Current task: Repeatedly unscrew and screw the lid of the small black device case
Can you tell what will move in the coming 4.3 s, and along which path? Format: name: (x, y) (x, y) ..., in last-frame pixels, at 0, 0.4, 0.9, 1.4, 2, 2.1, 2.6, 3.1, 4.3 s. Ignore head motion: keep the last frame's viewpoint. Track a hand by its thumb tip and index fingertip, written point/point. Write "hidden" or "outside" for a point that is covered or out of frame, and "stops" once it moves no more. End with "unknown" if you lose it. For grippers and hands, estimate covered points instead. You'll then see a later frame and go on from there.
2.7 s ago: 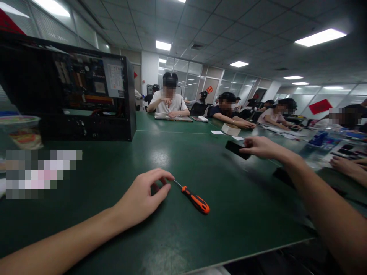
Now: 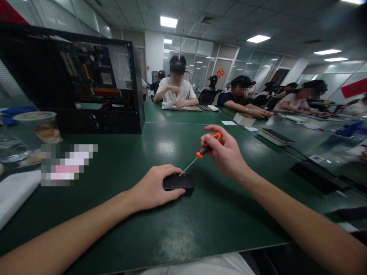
orange and black screwdriver: (205, 148) (202, 157) (195, 163) (190, 163) (227, 161) (228, 159) (229, 158) (223, 162) (223, 162)
flat black case lid: (179, 181) (180, 183) (181, 186) stops
left hand: (184, 193)/(185, 179) (186, 194)/(187, 180) (186, 197)/(190, 181) (185, 197)/(190, 181) (197, 198)/(193, 184) (196, 197)/(193, 183) stops
right hand: (203, 138)/(204, 132) (197, 150)/(198, 138) (187, 157)/(185, 143) (188, 165)/(185, 168) (223, 167)/(215, 164) (225, 166)/(217, 162) (225, 163)/(218, 160) (220, 166)/(213, 164) (219, 164)/(212, 163)

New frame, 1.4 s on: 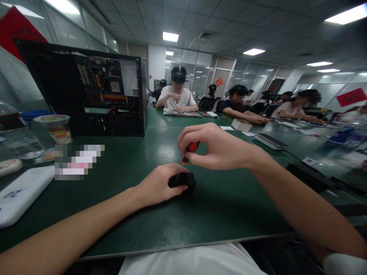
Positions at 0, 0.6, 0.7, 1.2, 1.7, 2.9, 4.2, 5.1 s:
orange and black screwdriver: (189, 153) (222, 156) (223, 155) (225, 154) (219, 158) (219, 158) (225, 157) (207, 164)
left hand: (185, 188)/(189, 175) (196, 189)/(193, 178) (195, 188)/(193, 177) (195, 189)/(192, 177) (194, 190)/(191, 177) (192, 189)/(191, 177) (194, 189)/(194, 176) (189, 183)/(187, 175)
right hand: (188, 156)/(185, 158) (218, 161)/(212, 159) (220, 161)/(214, 159) (221, 159)/(215, 157) (217, 162)/(211, 161) (215, 160)/(210, 161) (221, 161)/(215, 161) (202, 167)/(209, 168)

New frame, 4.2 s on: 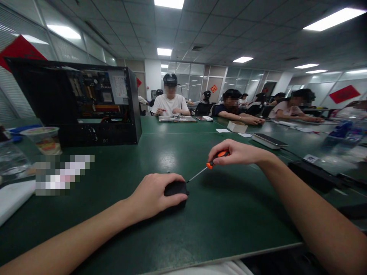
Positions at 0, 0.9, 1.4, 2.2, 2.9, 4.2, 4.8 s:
orange and black screwdriver: (215, 160) (199, 169) (205, 162) (192, 173) (185, 179) (184, 175) (184, 175)
flat black case lid: (176, 188) (173, 184) (174, 188) (176, 189) (171, 187) (171, 182) (170, 182)
left hand: (185, 198)/(185, 184) (179, 192)/(178, 183) (180, 198)/(178, 185) (181, 202)/(182, 184) (177, 198)/(178, 184) (176, 192)/(175, 179) (176, 191)/(176, 178)
right hand: (212, 165)/(207, 165) (194, 173)/(203, 174) (197, 166)/(209, 166) (186, 181)/(198, 181) (187, 182)/(176, 180) (184, 177)/(177, 178) (184, 178)/(176, 177)

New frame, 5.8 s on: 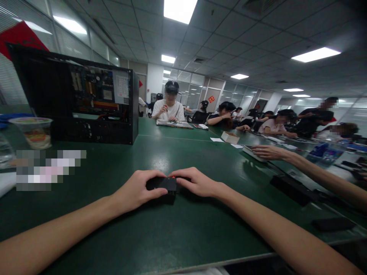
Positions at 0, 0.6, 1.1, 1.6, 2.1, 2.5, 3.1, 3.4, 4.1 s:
orange and black screwdriver: (179, 179) (186, 176) (188, 170) (177, 181) (187, 198) (187, 198) (187, 198) (187, 198) hidden
left hand: (167, 191)/(167, 181) (168, 189)/(167, 180) (164, 186)/(164, 176) (165, 189)/(168, 179) (164, 191)/(166, 180) (158, 188)/(160, 179) (157, 188)/(159, 178) (154, 188)/(157, 180) (157, 193)/(160, 183)
right hand: (176, 182)/(168, 180) (181, 181)/(175, 179) (184, 174)/(181, 172) (178, 182)/(168, 172) (172, 193)/(163, 180) (173, 191)/(164, 180) (173, 190)/(165, 179) (174, 189)/(166, 177) (171, 191)/(162, 178)

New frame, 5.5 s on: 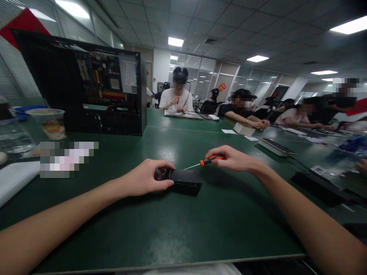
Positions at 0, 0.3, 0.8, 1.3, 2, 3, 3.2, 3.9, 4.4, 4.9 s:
orange and black screwdriver: (209, 160) (207, 160) (206, 161) (207, 162) (205, 165) (201, 170) (200, 171) (203, 173) stops
small black device case: (181, 183) (182, 185) (182, 182) (186, 192) (186, 190) (186, 183) (185, 184) (185, 183) (221, 151) (277, 158)
flat black case lid: (183, 176) (184, 178) (184, 176) (187, 185) (187, 184) (187, 177) (186, 179) (167, 166) (168, 168) (184, 183)
left hand: (175, 184)/(175, 173) (175, 186)/(177, 173) (176, 185)/(176, 173) (176, 188)/(182, 176) (176, 189)/(180, 179) (178, 185)/(180, 173) (179, 186)/(180, 174) (164, 161)/(163, 164) (165, 160)/(166, 160) (178, 174)/(181, 172)
right hand: (212, 164)/(204, 165) (210, 163)/(202, 164) (200, 164)/(199, 166) (202, 163)/(204, 167) (199, 166)/(207, 169) (197, 170)/(202, 178) (198, 170)/(201, 177) (193, 179)/(189, 167) (219, 151)/(216, 141) (268, 144)/(277, 149)

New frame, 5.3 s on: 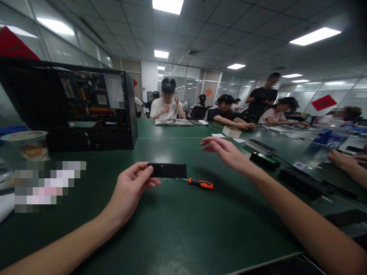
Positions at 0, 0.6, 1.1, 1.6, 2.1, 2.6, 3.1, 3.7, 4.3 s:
flat black case lid: (167, 170) (220, 151) (263, 158) (259, 157) (263, 163) stops
small black device case: (301, 184) (301, 184) (301, 184) (301, 184) (301, 184) (301, 184) (301, 184) (279, 182) (172, 201)
flat black case lid: (303, 178) (303, 178) hidden hidden hidden hidden hidden (294, 169) (168, 198)
left hand: (156, 166)/(152, 165) (171, 192)/(172, 176) (172, 203)/(181, 200) (174, 210)/(183, 212) (173, 212)/(183, 216) (174, 214)/(183, 220) (175, 213)/(183, 220) (176, 220)/(185, 222) (175, 206)/(176, 193)
right hand: (210, 142)/(201, 143) (220, 151)/(215, 147) (259, 155)/(263, 153) (258, 157)/(261, 155) (260, 158)/(263, 155) (254, 155)/(256, 153) unknown

